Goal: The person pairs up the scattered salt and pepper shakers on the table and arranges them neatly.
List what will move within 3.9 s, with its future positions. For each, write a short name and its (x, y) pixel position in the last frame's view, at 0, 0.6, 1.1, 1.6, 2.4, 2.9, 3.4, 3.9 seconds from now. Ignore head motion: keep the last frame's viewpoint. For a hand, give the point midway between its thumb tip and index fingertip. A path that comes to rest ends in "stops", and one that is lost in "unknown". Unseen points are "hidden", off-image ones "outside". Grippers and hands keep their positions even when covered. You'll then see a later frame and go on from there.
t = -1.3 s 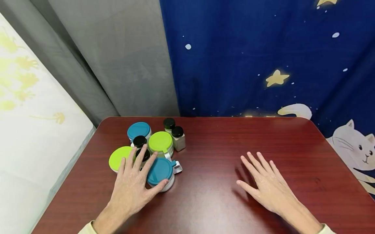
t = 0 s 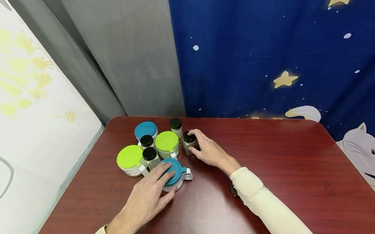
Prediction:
seasoning pot with blue lid: (171, 174) (179, 177) (178, 176) (178, 175) (193, 185) (213, 177) (233, 163) (249, 146)
square shaker with black cap: (190, 143) (194, 152) (197, 167) (198, 169) (214, 177) (235, 171) (255, 162) (268, 145)
left hand: (172, 181) (183, 180) (178, 178) (176, 177) (190, 187) (211, 178) (230, 166) (245, 148)
right hand: (185, 141) (190, 151) (193, 166) (193, 168) (210, 176) (232, 171) (253, 162) (265, 143)

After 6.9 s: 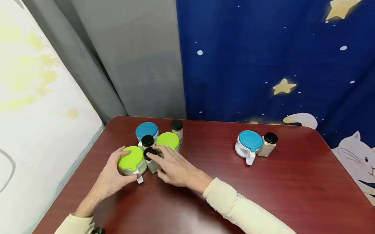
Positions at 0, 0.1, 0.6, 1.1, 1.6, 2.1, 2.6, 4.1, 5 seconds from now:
seasoning pot with green lid: (132, 162) (133, 163) (137, 167) (138, 168) (137, 170) (142, 176) (161, 182) (185, 185) (220, 183)
square shaker with black cap: (152, 160) (153, 160) (156, 164) (157, 167) (156, 167) (164, 174) (183, 180) (208, 186) (243, 185)
left hand: (131, 163) (129, 166) (131, 168) (134, 171) (133, 173) (139, 180) (158, 186) (182, 188) (218, 186)
right hand: (149, 160) (148, 162) (151, 165) (151, 165) (151, 165) (158, 172) (176, 178) (204, 184) (239, 184)

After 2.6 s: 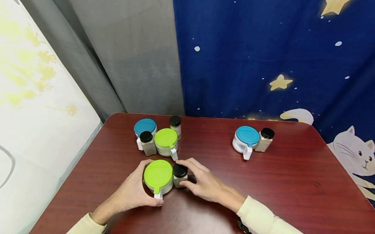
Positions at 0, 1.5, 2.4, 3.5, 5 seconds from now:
seasoning pot with green lid: (159, 177) (183, 180) (218, 177) (253, 175) (257, 179)
square shaker with black cap: (180, 175) (205, 180) (240, 179) (274, 178) (282, 180)
left hand: (156, 181) (180, 183) (215, 180) (249, 178) (169, 132)
right hand: (174, 173) (202, 178) (236, 178) (271, 176) (235, 170)

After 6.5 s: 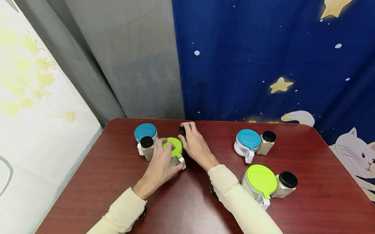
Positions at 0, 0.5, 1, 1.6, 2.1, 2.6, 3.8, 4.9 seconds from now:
seasoning pot with green lid: (172, 150) (173, 150) (174, 149) (179, 146) (193, 142) (204, 141) (206, 139) (206, 139)
round shaker with black cap: (183, 135) (186, 136) (187, 136) (196, 135) (211, 135) (222, 136) stops
left hand: (175, 156) (169, 149) (171, 150) (177, 148) (189, 144) (200, 143) (197, 136) (144, 123)
right hand: (176, 131) (180, 133) (181, 134) (194, 132) (211, 131) (222, 133) (222, 130) (144, 147)

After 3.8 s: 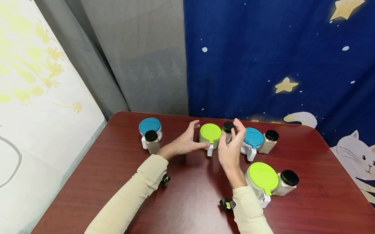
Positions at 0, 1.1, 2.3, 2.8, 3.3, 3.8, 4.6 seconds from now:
seasoning pot with blue lid: (151, 129) (151, 128) (153, 133) (153, 133) (151, 135) (155, 147) (173, 166)
square shaker with black cap: (152, 142) (154, 142) (168, 131) (169, 131) (167, 134) (173, 146) (193, 165)
left hand: (201, 132) (149, 118) (145, 135) (147, 137) (146, 138) (149, 152) (169, 171)
right hand: (227, 127) (148, 142) (165, 130) (165, 130) (164, 131) (169, 144) (190, 164)

